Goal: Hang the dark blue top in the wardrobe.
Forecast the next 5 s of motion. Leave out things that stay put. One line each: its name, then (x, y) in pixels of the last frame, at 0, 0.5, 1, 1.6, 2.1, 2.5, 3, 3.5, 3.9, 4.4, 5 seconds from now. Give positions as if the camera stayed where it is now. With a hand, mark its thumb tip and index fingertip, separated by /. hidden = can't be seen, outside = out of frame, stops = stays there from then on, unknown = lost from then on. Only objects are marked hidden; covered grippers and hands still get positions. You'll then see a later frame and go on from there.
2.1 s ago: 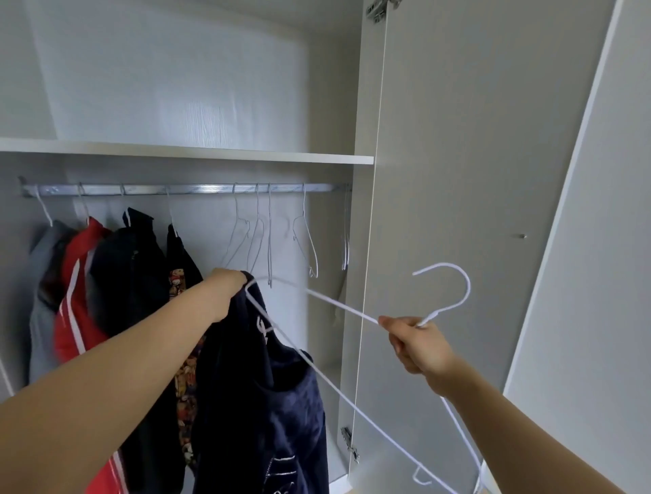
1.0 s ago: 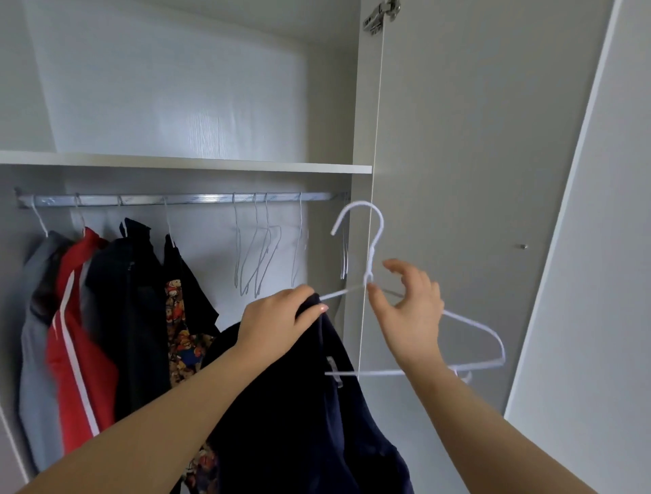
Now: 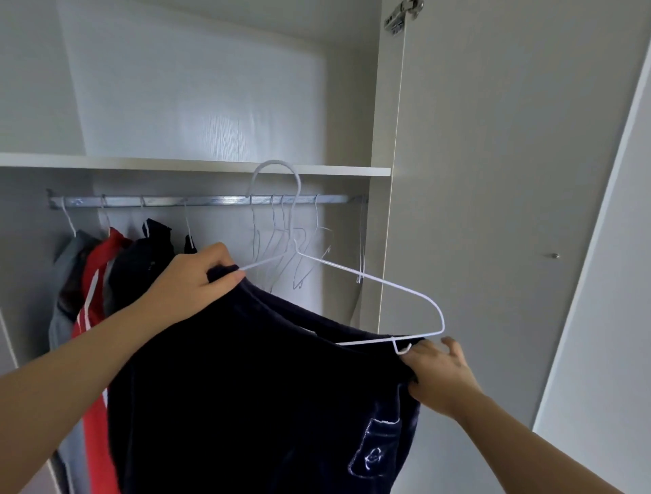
dark blue velvet top: (264, 402) (284, 396) (284, 408) (312, 416) (323, 422) (342, 427) (313, 400) (256, 358) (212, 354) (221, 344) (214, 290)
white hanger: (300, 280) (288, 271) (311, 287) (350, 280) (353, 285) (378, 301) (315, 309) (231, 288) (188, 286) (208, 276) (200, 216)
black garment with colorful bear print: (190, 244) (190, 244) (190, 244) (190, 244) (190, 244) (190, 244) (190, 244) (176, 305) (161, 295) (171, 299) (184, 295)
left hand: (241, 273)/(228, 278) (236, 280)/(221, 284) (258, 294)/(241, 292) (251, 295)/(248, 289) (289, 295)/(277, 305) (314, 310)/(304, 314) (216, 295)/(226, 292) (211, 293)/(209, 288) (174, 282)/(179, 267) (182, 271)/(183, 263) (190, 262)/(192, 250)
right hand: (411, 373)/(390, 356) (430, 344)/(414, 339) (425, 344)/(405, 335) (404, 319)/(409, 322) (442, 339)/(438, 334) (379, 298)/(411, 319) (330, 328)/(330, 327) (247, 314)/(241, 312) (201, 314)/(198, 307) (221, 299)/(214, 292) (208, 223)/(200, 219)

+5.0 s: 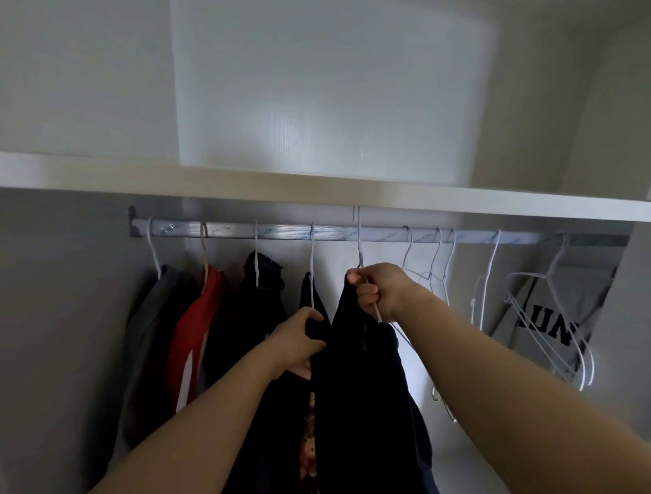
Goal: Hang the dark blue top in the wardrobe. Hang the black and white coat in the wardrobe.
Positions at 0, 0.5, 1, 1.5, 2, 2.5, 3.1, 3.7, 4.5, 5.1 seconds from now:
dark blue velvet top: (371, 407) (355, 414) (374, 461) (374, 461) hidden hidden hidden hidden hidden hidden
white hanger: (362, 275) (341, 288) (346, 291) hidden hidden hidden hidden hidden hidden hidden
black garment with colorful bear print: (307, 392) (297, 408) (302, 467) (302, 467) hidden hidden hidden hidden hidden hidden
left hand: (323, 340)/(325, 318) (322, 342)/(326, 320) (348, 329)/(350, 317) outside unknown
right hand: (357, 278)/(352, 275) (342, 300)/(337, 299) (383, 338)/(379, 334) outside unknown

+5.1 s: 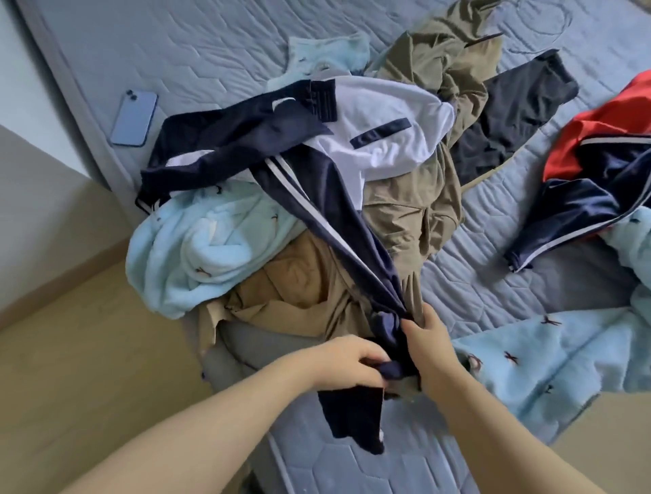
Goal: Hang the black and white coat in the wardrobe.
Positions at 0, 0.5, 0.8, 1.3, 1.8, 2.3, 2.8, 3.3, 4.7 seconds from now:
black and white zip coat: (305, 158) (340, 228) (366, 347) (366, 364) (354, 361) (359, 402) outside (333, 464) outside
left hand: (385, 371)/(392, 373) (383, 355)/(394, 349) (409, 415)/(408, 405) (292, 354)/(256, 325) (296, 355)/(282, 355) (300, 467)/(320, 444) unknown
right hand: (402, 324)/(395, 298) (432, 364)/(431, 366) (429, 388)/(423, 377) (440, 442)/(439, 442) (412, 415)/(429, 392) (346, 448)/(329, 368) outside unknown

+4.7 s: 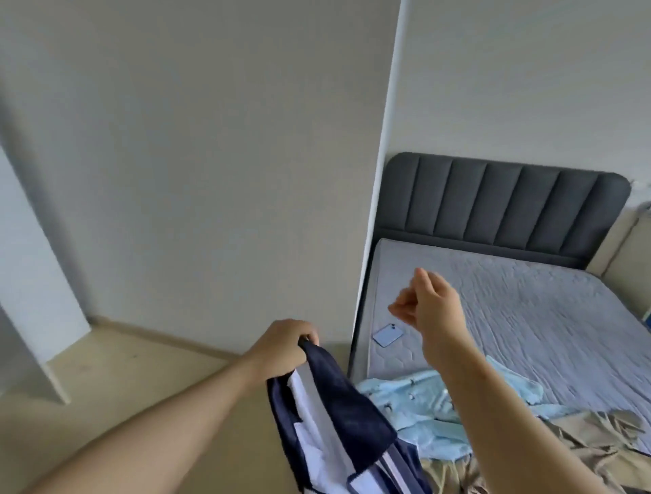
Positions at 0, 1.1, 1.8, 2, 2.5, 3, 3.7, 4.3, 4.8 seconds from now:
black and white zip coat: (341, 433) outside outside outside outside outside outside outside outside
left hand: (297, 348)/(318, 350) outside outside outside outside outside outside outside outside
right hand: (414, 272)/(406, 289) outside outside outside outside outside outside outside outside

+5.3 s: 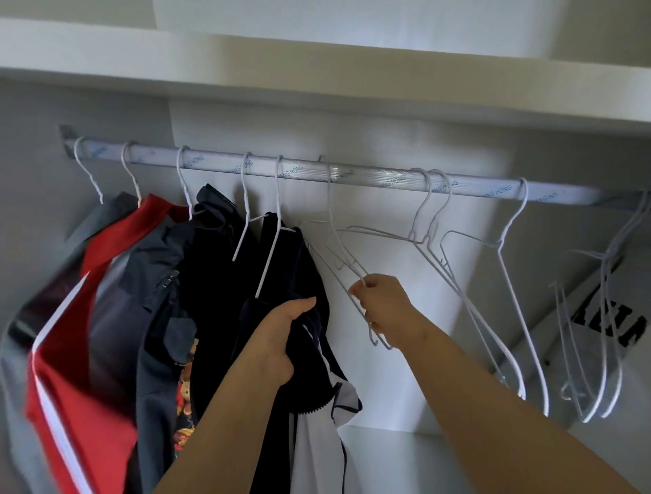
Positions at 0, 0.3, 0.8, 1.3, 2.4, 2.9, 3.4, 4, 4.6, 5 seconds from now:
black and white zip coat: (315, 413) (296, 407) (355, 444) outside hidden hidden hidden outside outside outside
notched wire hanger: (341, 255) (342, 245) (414, 330) outside hidden hidden hidden hidden hidden hidden
left hand: (322, 300)/(323, 314) (311, 309)/(309, 312) (398, 324)/(391, 343) outside unknown
right hand: (356, 290)/(347, 296) (340, 308)/(359, 320) (411, 429)/(438, 469) outside unknown

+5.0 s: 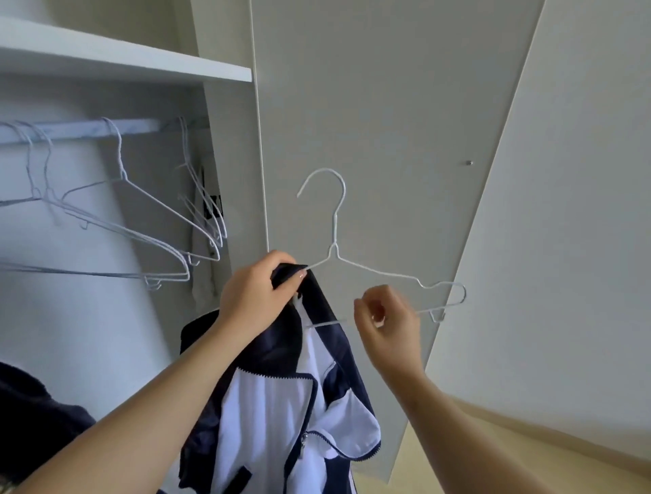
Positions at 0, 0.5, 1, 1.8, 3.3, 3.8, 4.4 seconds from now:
black and white zip coat: (285, 402) (282, 366) (280, 369) (309, 364) (383, 362) (399, 362) (301, 363)
notched wire hanger: (336, 275) (331, 244) (292, 266) (306, 267) (361, 285) (403, 276) (287, 299)
left hand: (302, 267)/(296, 263) (288, 237)/(287, 235) (245, 252)/(255, 252) (267, 255)/(258, 265) (341, 274)/(327, 299) (346, 265)/(330, 290) (201, 276)/(208, 284)
right hand: (356, 302)/(358, 308) (345, 353)/(342, 351) (382, 322)/(380, 328) (421, 290)/(422, 298) (397, 259)/(429, 285) (420, 257)/(448, 282) (303, 289)/(320, 304)

